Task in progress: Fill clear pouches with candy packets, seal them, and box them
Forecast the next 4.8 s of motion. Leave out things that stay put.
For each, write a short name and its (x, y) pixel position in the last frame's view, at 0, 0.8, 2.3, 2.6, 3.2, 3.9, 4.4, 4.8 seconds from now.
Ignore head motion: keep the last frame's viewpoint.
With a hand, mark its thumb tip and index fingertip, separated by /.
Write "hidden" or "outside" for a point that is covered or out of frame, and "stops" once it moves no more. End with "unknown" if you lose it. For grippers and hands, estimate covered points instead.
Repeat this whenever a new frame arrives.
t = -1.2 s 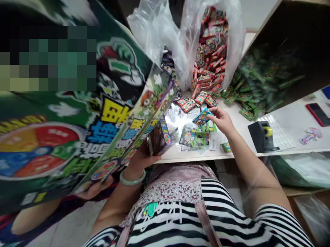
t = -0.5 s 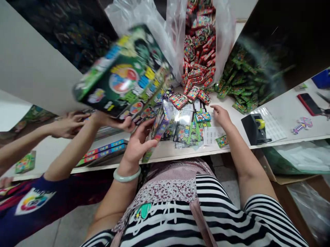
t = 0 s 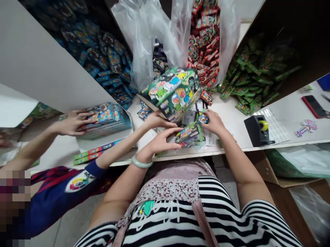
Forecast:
clear printed pouch with candy inside: (188, 134) (193, 137) (192, 141) (190, 145) (189, 151) stops
blue candy packet: (204, 119) (220, 132) (201, 136) (197, 136) (190, 136) stops
left hand: (181, 145)/(182, 129) (190, 153)/(187, 129) (192, 155)/(187, 133) (188, 137)/(183, 121) (182, 137)/(181, 136) (186, 135)/(181, 135) (184, 139)/(182, 141) (182, 139)/(182, 137)
right hand: (203, 123)/(204, 112) (221, 144)/(217, 124) (201, 141)/(201, 134) (203, 133)/(206, 123) (199, 136)/(198, 136) (192, 137)/(194, 136) (194, 138)/(196, 141) (201, 140)/(197, 132)

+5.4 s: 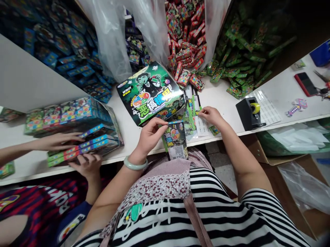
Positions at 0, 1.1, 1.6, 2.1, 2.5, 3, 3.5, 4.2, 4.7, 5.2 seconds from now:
clear printed pouch with candy inside: (175, 141) (174, 143) (176, 143) (53, 101) (44, 109) (57, 116) (53, 115) stops
green display box with white interior: (151, 94) (151, 94) (151, 94) (151, 94) (151, 94) (151, 94) (151, 98) (151, 104) (169, 101) (156, 103)
left hand: (168, 126)/(166, 126) (172, 128)/(170, 128) (173, 149)/(178, 131) (58, 128)/(40, 109) (42, 124)/(28, 103) (68, 134)/(55, 109) (130, 119)/(141, 114) (130, 116)/(131, 111) (138, 121)/(130, 112) (122, 90)/(126, 90)
right hand: (197, 115)/(198, 115) (172, 125)/(176, 125) (174, 127)/(176, 124) (191, 104)/(194, 101) (185, 109)/(187, 107) (186, 110)/(188, 108) unknown

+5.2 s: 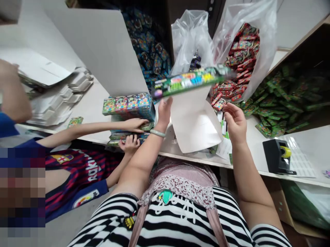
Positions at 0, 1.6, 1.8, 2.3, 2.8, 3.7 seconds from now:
green display box with white interior: (195, 117) (201, 122) (197, 126) (196, 130) (188, 140) (196, 131)
left hand: (178, 100)/(178, 101) (187, 105)/(183, 109) (188, 107)/(183, 111) (188, 110)/(185, 111) (184, 122)/(179, 120) (187, 118)/(185, 113)
right hand: (226, 112)/(226, 103) (254, 54)/(242, 63) (240, 82)/(233, 84) (219, 116)/(223, 122) (217, 120)/(213, 121) (219, 133)/(223, 120)

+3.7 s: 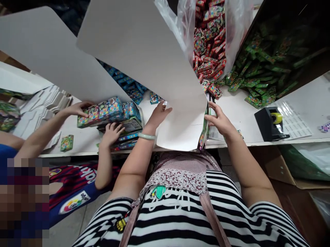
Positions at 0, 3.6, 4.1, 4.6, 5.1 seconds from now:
green display box with white interior: (180, 120) (138, 110) (133, 113) (114, 113) (118, 111)
left hand: (170, 110)/(167, 104) (166, 140)/(166, 143) (163, 138)/(161, 143) (141, 139)/(142, 146) (137, 138)/(136, 143)
right hand: (202, 116)/(205, 101) (162, 84)/(164, 92) unknown

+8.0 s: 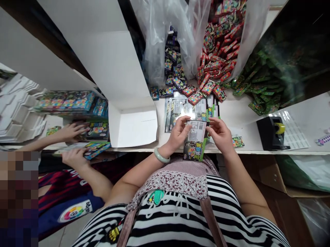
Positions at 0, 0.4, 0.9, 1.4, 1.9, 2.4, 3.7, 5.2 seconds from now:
empty clear printed pouch: (194, 141) (194, 142) (194, 144) (194, 145) (194, 137) (203, 142) (208, 141) (208, 141)
white sticker sheet: (226, 134) (226, 134) (226, 134) (226, 134) (226, 134) (233, 135) (249, 128) (242, 137)
left hand: (191, 124)/(190, 117) (192, 124)/(193, 121) (197, 125)/(194, 126) (191, 131)/(192, 127) (188, 116)/(185, 115) (214, 134)/(214, 132) (217, 116)/(218, 116) (223, 127)/(219, 127)
right hand: (205, 127)/(208, 119) (206, 127)/(208, 123) (202, 127)/(206, 128) (200, 133)/(199, 134) (234, 127)/(232, 125) (238, 133)/(242, 126) (248, 127)/(247, 126) (237, 133)/(238, 133)

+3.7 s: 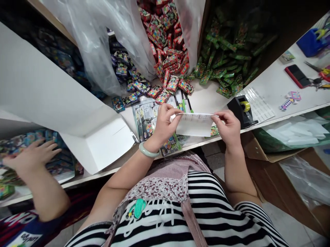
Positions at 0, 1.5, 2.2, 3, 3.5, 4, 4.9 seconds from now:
white sticker sheet: (195, 124) (186, 137) (187, 143) (186, 141) (186, 136) (196, 127) (205, 124)
green candy packet: (214, 130) (214, 130) (214, 130) (214, 130) (214, 130) (214, 130) (207, 125)
left hand: (181, 114)/(182, 114) (186, 124)/(184, 125) (188, 123)/(184, 127) (190, 125)/(183, 130) (185, 118)/(180, 122) (188, 111)/(184, 111) (197, 115)/(198, 115)
right hand: (213, 116)/(213, 115) (201, 127)/(204, 126) (196, 127)/(199, 130) (195, 127)/(195, 125) (201, 129)/(203, 114) (213, 119)/(214, 110) (210, 123)/(208, 121)

